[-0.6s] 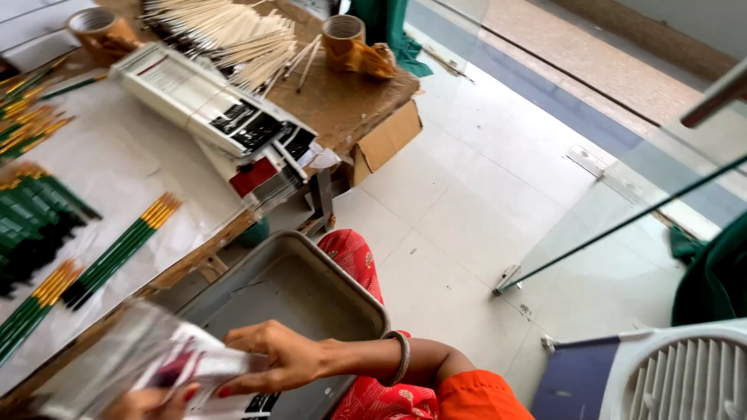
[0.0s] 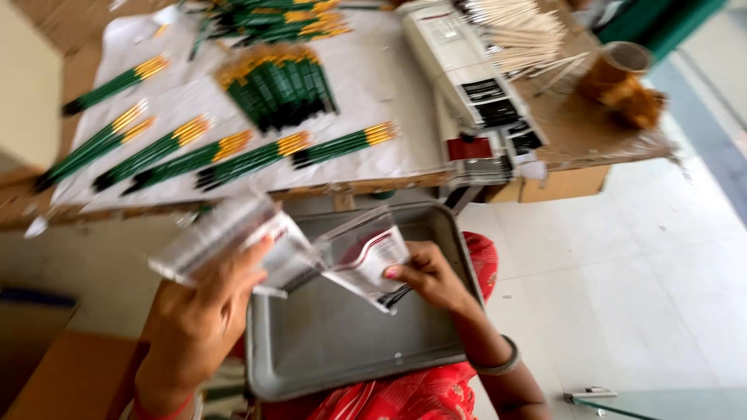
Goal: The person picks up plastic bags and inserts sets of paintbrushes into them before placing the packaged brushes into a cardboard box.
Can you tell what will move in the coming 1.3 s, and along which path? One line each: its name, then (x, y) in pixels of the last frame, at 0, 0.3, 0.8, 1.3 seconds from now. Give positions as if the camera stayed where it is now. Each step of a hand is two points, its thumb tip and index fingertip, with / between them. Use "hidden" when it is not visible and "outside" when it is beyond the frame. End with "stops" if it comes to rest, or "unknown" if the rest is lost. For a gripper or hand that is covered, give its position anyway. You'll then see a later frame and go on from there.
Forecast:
clear plastic brush bag with black label: (231, 245) (276, 244) (319, 292) (307, 290)
clear plastic brush bag with black label: (364, 259) (362, 332) stops
left hand: (260, 269)/(265, 236) (307, 276)/(295, 239) (324, 320)/(321, 299) (311, 303)/(310, 272)
right hand: (387, 276)/(381, 270) (361, 269)/(355, 243) (334, 250)/(338, 271) (330, 180)/(329, 184)

